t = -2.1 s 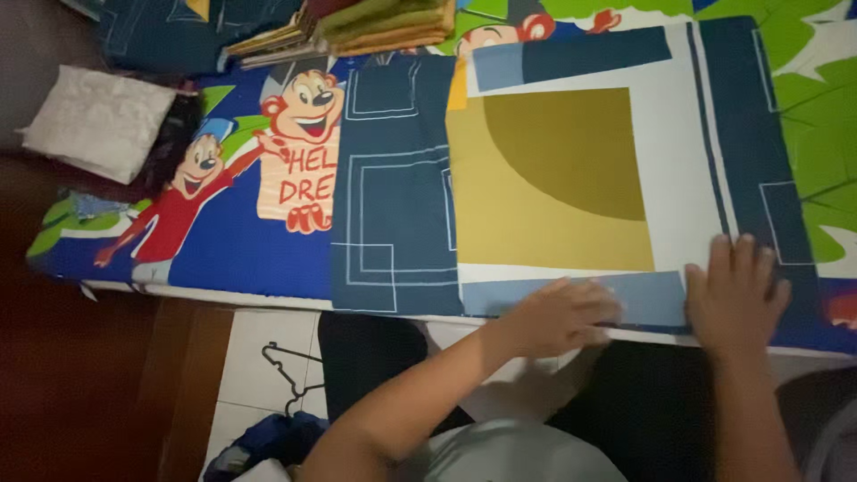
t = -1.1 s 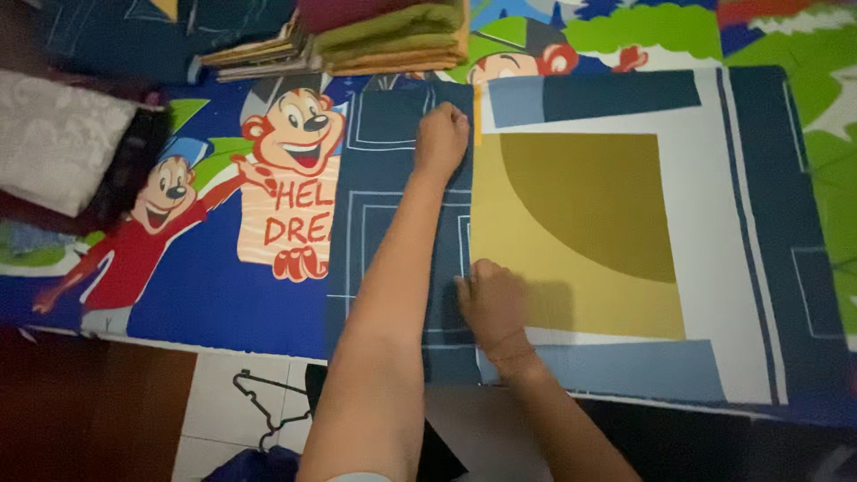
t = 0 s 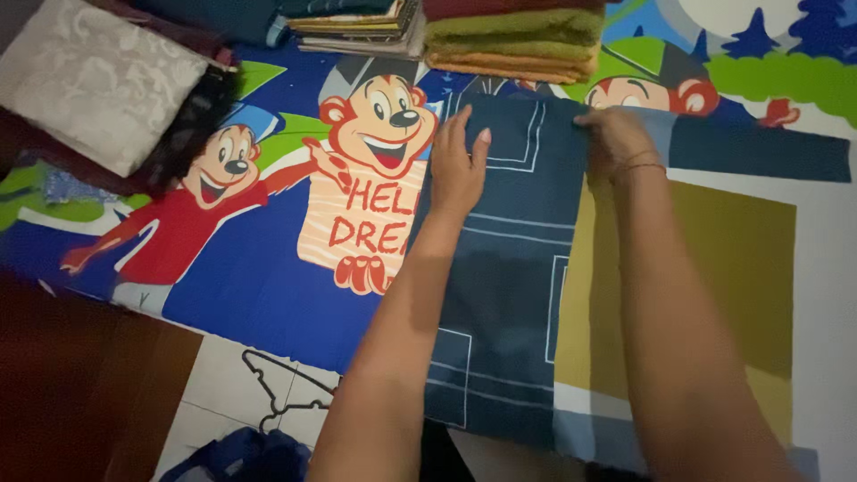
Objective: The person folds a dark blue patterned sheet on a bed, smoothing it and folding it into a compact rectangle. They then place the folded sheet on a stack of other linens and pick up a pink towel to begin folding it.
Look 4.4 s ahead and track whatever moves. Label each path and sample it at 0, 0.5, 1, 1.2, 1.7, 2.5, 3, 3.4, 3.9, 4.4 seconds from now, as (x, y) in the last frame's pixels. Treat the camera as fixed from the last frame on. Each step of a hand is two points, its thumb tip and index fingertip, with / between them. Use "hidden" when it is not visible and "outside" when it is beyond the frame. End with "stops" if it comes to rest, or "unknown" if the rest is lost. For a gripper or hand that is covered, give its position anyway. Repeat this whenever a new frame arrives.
dark blue patterned sheet: (649, 281) (646, 283) (644, 278) (643, 287) (641, 281) (631, 282) (626, 264) (630, 267) (629, 280) (635, 288)
left hand: (487, 140)/(467, 113) (487, 143)/(472, 113) (557, 445)/(570, 429) (556, 451)/(553, 446) (498, 181)/(480, 139) (441, 98)/(430, 99) (482, 161)/(463, 125) (486, 214)/(468, 176) (497, 236)/(482, 193) (470, 324)/(452, 280)
right hand: (573, 119)/(573, 125) (558, 154)/(592, 111) (567, 220)/(564, 183) (570, 228)/(562, 196) (531, 165)/(553, 125) (571, 115)/(578, 108) (516, 166)/(540, 130) (548, 218)/(575, 197) (514, 271)/(532, 231) (495, 371)/(514, 322)

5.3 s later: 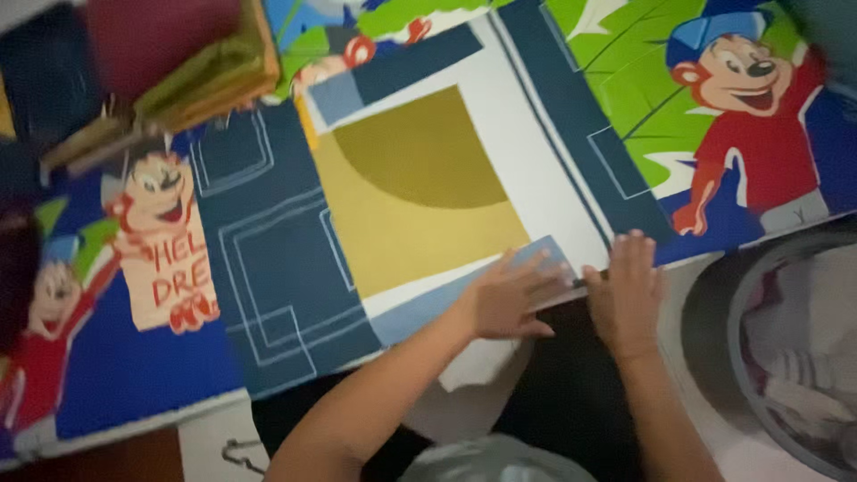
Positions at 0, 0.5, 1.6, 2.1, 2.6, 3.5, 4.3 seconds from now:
dark blue patterned sheet: (422, 194) (428, 204) (323, 235) (312, 228) (308, 219) (318, 217) (340, 226)
left hand: (548, 333)/(569, 284) (571, 61)/(556, 39) (209, 148)/(199, 124) (205, 160)/(196, 139) (252, 222)/(228, 198) (286, 200)/(254, 176) (270, 149)/(243, 122)
right hand: (584, 269)/(620, 236) (632, 245)/(671, 232) (290, 384)/(267, 378) (240, 391)/(228, 373) (362, 245)/(366, 231) (360, 180)/(369, 140) (319, 123)/(317, 90)

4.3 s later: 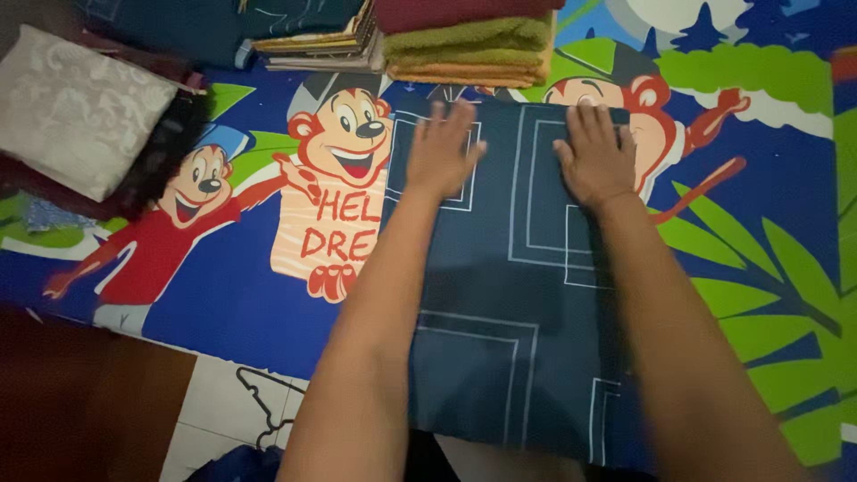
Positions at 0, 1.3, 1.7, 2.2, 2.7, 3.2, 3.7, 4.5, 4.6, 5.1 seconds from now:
dark blue patterned sheet: (512, 261) (504, 256) (505, 258) (505, 261) (499, 259) (545, 318) (530, 240) (531, 284) (531, 305) (535, 312)
left hand: (486, 144)/(471, 101) (451, 312)/(428, 268) (505, 348)/(504, 305) (450, 331)/(430, 282) (429, 397)/(441, 371) (376, 355)/(391, 339) (444, 161)/(430, 133) (405, 303)/(410, 272) (403, 324)/(409, 300) (430, 261)/(414, 260)
right hand: (554, 144)/(570, 105) (604, 359)/(642, 320) (534, 392)/(550, 340) (545, 440)/(556, 366) (601, 406)/(584, 384) (707, 418)/(703, 402) (649, 223)/(642, 207) (629, 344)/(650, 306) (640, 358)/(659, 318) (601, 312)/(627, 280)

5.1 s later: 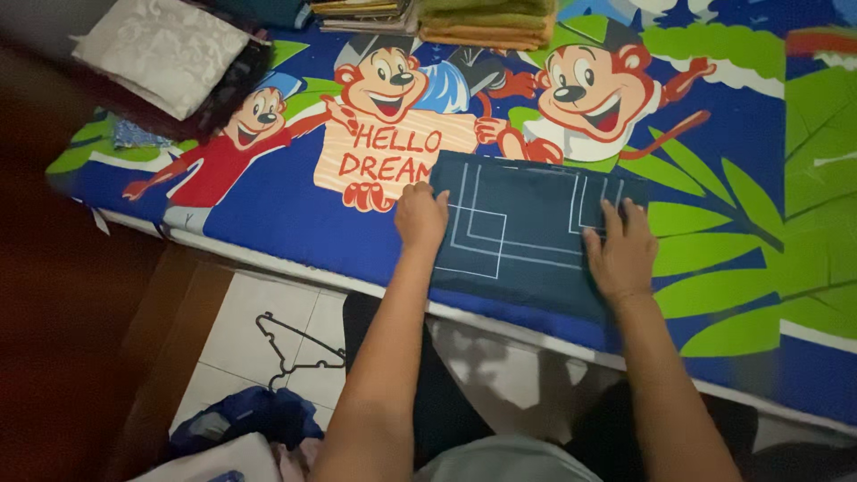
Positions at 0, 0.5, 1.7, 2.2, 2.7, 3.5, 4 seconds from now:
left hand: (445, 194)/(431, 195) (459, 196)/(449, 178) (517, 254)/(508, 220) (519, 272)/(516, 236) (452, 181)/(434, 160) (453, 199)/(455, 186) (452, 175)/(446, 157)
right hand: (589, 232)/(609, 201) (572, 223)/(596, 191) (584, 242)/(605, 205) (545, 280)/(558, 242) (578, 256)/(589, 220) (572, 206)/(558, 173) (617, 192)/(618, 174)

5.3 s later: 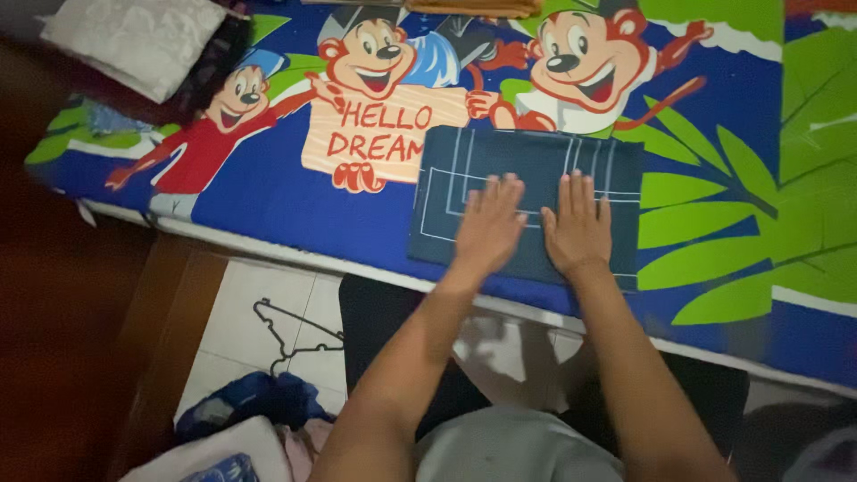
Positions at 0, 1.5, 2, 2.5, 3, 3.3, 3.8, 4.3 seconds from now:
dark blue patterned sheet: (528, 208) (517, 214) (519, 214) (528, 220) (527, 222) (523, 221) (527, 216) (464, 203)
left hand: (522, 218)/(515, 181) (500, 159)/(471, 121) (484, 179)/(460, 137) (507, 205)/(485, 161) (651, 188)/(635, 145) (638, 180)/(646, 153) (628, 175)/(622, 133) (452, 163)/(445, 125)
right hand: (542, 214)/(564, 180) (565, 185)/(607, 149) (569, 182)/(611, 147) (609, 224)/(656, 198) (609, 294)/(647, 288) (606, 290)/(627, 290) (573, 279)/(621, 266) (500, 286)/(488, 259)

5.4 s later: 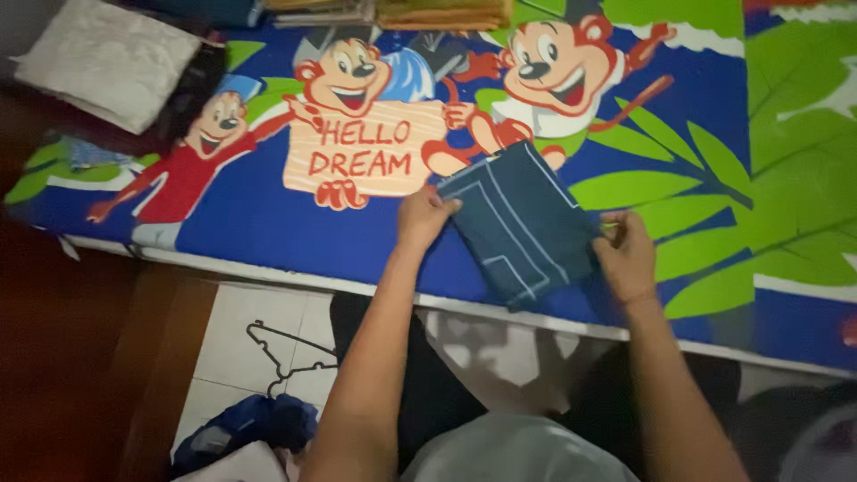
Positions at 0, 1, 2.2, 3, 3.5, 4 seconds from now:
dark blue patterned sheet: (520, 225) (528, 240) (577, 173) (537, 224) (534, 229) (546, 239)
left hand: (456, 209)/(437, 215) (532, 209)/(537, 173) (504, 152)/(511, 123) (544, 199)/(543, 157) (523, 198)/(517, 159) (550, 221)/(559, 191)
right hand: (597, 242)/(605, 223) (540, 251)/(583, 216) (623, 260)/(635, 245) (548, 237)/(578, 197) (546, 232)/(577, 196) (536, 227)/(560, 187)

